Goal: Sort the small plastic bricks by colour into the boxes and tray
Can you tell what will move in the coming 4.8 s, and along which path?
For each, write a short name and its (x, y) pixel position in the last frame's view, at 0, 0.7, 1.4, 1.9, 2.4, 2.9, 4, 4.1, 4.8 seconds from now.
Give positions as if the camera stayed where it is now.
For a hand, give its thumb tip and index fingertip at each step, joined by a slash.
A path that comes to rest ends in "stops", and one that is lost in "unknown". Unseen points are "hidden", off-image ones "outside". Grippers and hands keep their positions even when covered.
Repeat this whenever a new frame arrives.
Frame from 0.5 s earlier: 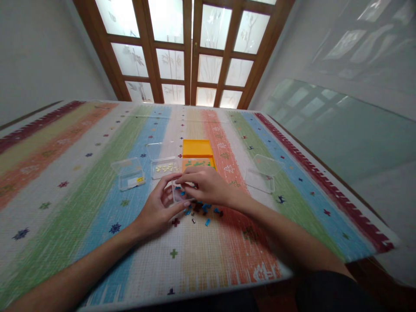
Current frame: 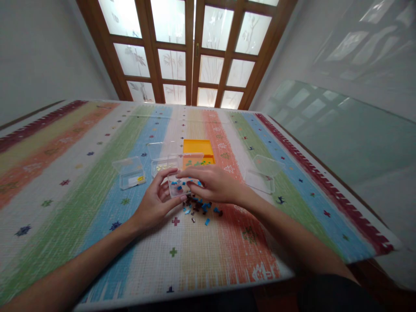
clear hinged box of blue bricks: (185, 186) (183, 184) (180, 178) (181, 181) (189, 188) (196, 194) (186, 185) stops
left hand: (186, 197)/(178, 171) (184, 196)/(176, 171) (179, 190)/(169, 169) (180, 193)/(171, 170) (190, 201)/(181, 176) (196, 207)/(188, 181) (186, 196)/(176, 173) stops
right hand: (190, 184)/(176, 182) (196, 178)/(186, 180) (216, 208)/(215, 207) (218, 199)/(218, 202) (210, 188)/(208, 188) (206, 190)/(204, 189) (212, 205)/(212, 208) (216, 208)/(213, 210) (221, 215)/(219, 213)

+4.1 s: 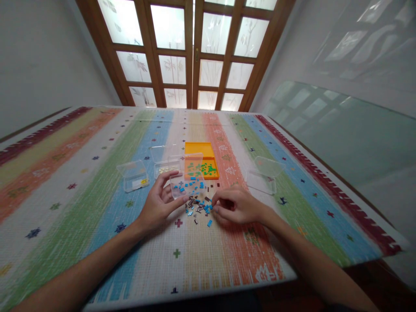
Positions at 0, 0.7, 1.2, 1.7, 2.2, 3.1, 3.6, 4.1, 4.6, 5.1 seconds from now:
clear hinged box of blue bricks: (188, 186) (188, 187) (189, 187) (197, 194) (198, 196) (190, 188) (195, 193) (200, 199) (199, 199) (195, 194)
small blue brick: hidden (218, 211) (215, 211) (211, 196) (209, 192) hidden hidden hidden hidden hidden
left hand: (188, 198)/(178, 176) (189, 198)/(179, 176) (190, 199)/(180, 177) (198, 209)/(190, 184) (198, 210)/(191, 185) (190, 200)/(181, 177) (196, 207)/(188, 183) (200, 213)/(194, 188) (199, 213)/(194, 187) (196, 207)/(189, 183)
right hand: (218, 209)/(215, 211) (224, 217)/(221, 215) (221, 214)/(220, 215) (212, 199)/(213, 199) (211, 193)/(212, 195) (214, 210)/(211, 211) (214, 195)/(212, 192) (210, 199)/(209, 198) (211, 196)/(209, 195) (223, 189)/(219, 191)

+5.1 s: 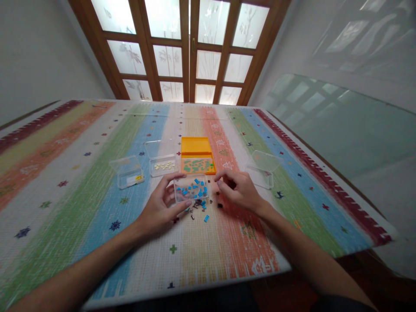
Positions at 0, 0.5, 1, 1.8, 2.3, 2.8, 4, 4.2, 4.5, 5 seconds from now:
right hand: (220, 184)/(216, 186) (225, 210)/(219, 210) (223, 208)/(219, 209) (204, 199)/(203, 197) (203, 195)/(199, 197) (201, 196)/(194, 198) (209, 198)/(212, 200) (209, 196)/(211, 199) (208, 190)/(210, 190) (200, 185)/(198, 184)

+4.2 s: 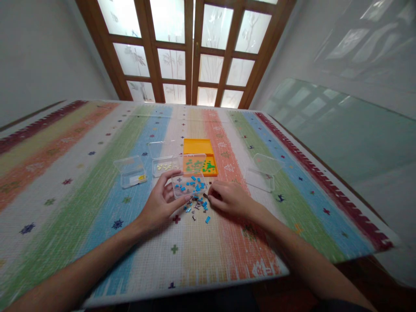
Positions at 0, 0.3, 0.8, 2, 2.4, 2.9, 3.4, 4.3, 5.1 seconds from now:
clear hinged box of blue bricks: (190, 186) (190, 187) (192, 189) (190, 186) (188, 185) (189, 186) (197, 194) (185, 180) (185, 182)
small blue brick: (205, 205) (205, 205) (205, 205) (205, 205) (205, 205) (207, 208) (196, 187) hidden hidden
left hand: (191, 197)/(181, 175) (192, 199)/(183, 176) (192, 202)/(185, 177) (192, 198)/(180, 171) (190, 195)/(179, 170) (191, 197)/(181, 172) (197, 206)/(191, 180) (186, 191)/(176, 169) (186, 193)/(177, 170)
right hand: (210, 197)/(213, 200) (211, 191)/(212, 191) (202, 186)/(200, 185) (211, 198)/(211, 200) (209, 207)/(204, 207) (212, 210)/(210, 211) (201, 189)/(196, 190) (207, 196)/(205, 199) (203, 201)/(201, 203)

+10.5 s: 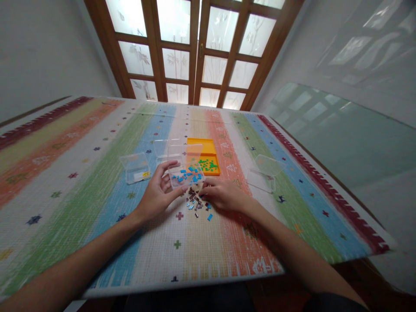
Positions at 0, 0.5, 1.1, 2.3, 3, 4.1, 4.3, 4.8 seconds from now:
clear hinged box of blue bricks: (187, 176) (187, 176) (186, 175) (188, 180) (185, 175) (179, 169) stops
left hand: (187, 187)/(178, 165) (187, 187)/(179, 166) (187, 187)/(178, 166) (192, 193)/(183, 169) (185, 185)/(175, 163) (181, 180)/(169, 160) stops
right hand: (203, 197)/(199, 199) (204, 197)/(199, 198) (206, 193)/(201, 192) (188, 179)/(182, 175) (197, 173)/(208, 179) (213, 203)/(212, 206) (212, 201)/(209, 205) (211, 205)/(205, 206)

